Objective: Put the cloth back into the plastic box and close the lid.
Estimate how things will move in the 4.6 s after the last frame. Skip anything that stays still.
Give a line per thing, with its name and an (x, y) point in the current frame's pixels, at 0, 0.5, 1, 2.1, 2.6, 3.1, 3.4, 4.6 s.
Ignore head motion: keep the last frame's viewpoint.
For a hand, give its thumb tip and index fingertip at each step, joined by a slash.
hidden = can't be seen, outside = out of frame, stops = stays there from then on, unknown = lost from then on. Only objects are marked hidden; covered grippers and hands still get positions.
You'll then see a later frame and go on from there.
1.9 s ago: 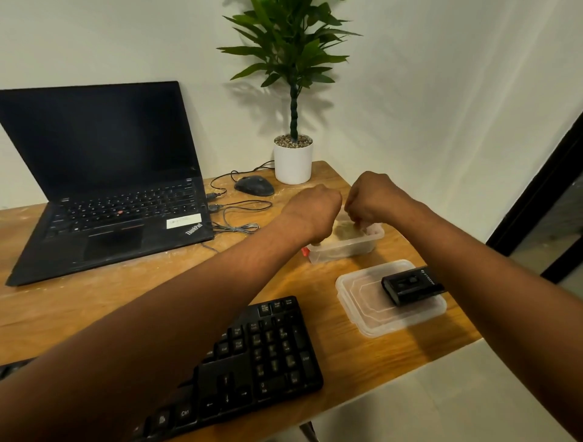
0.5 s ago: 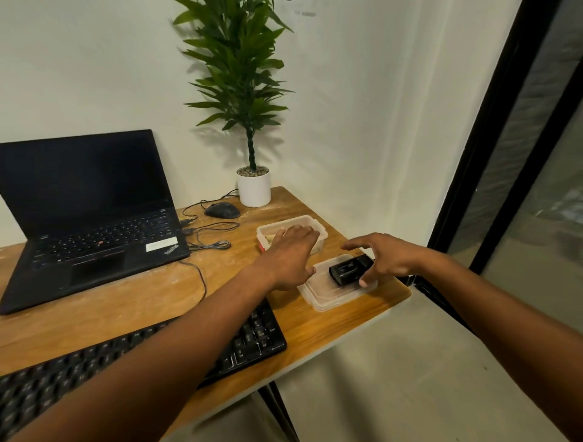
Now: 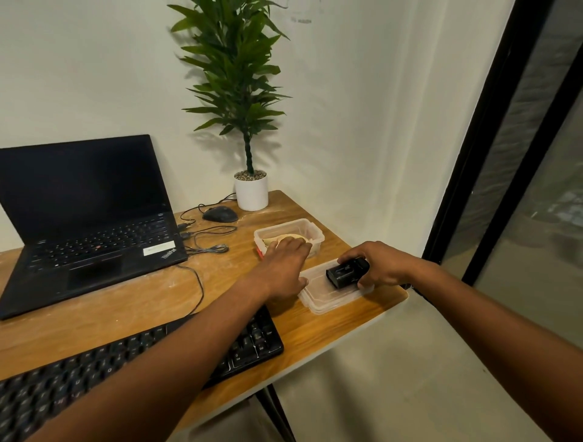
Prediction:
small black rectangular device: (348, 272) (334, 259) (301, 228) (283, 243) (287, 241) stops
clear plastic lid: (333, 285) (333, 285) (333, 285) (333, 285) (333, 285) (333, 285) (333, 281) (289, 231)
left hand: (309, 279)/(312, 240) (293, 272)/(293, 231) (281, 248)/(264, 202) (271, 257)/(253, 214) (297, 264)/(278, 210) (331, 313)/(315, 267) (330, 307)/(314, 267) (283, 251)/(266, 208)
right hand: (360, 285)/(340, 261) (344, 272)/(328, 250) (311, 238)/(299, 220) (294, 246)/(281, 234) (310, 240)/(305, 213) (347, 294)/(338, 249) (352, 299)/(337, 254) (308, 243)/(298, 210)

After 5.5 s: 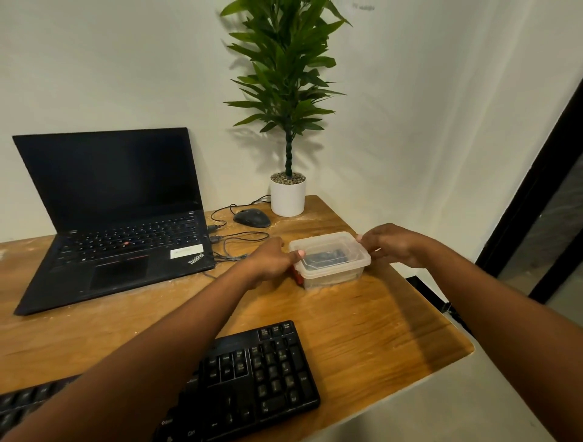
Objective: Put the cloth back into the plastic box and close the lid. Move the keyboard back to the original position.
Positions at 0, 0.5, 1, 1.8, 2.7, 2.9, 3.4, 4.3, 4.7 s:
clear plastic lid: (329, 252) (329, 253) (329, 253) (329, 253) (318, 234) (314, 237) stops
black keyboard: (150, 401) (150, 401) (150, 401) (150, 401) (150, 401) (150, 401) (150, 401) (141, 416) (125, 367)
left hand: (303, 250)/(286, 243) (306, 255)/(288, 255) (305, 255)/(287, 253) (303, 251)/(292, 258) (287, 225)/(273, 234) (266, 222)/(253, 233) (151, 306)/(139, 260) outside/(37, 373) outside/(33, 330)
right hand: (355, 243)/(358, 245) (355, 249)/(357, 253) (356, 247)/(362, 251) (358, 245)/(364, 239) (332, 213)/(345, 212) (305, 207)/(318, 193) (165, 296)/(181, 232) outside/(207, 330) (203, 381)/(189, 294)

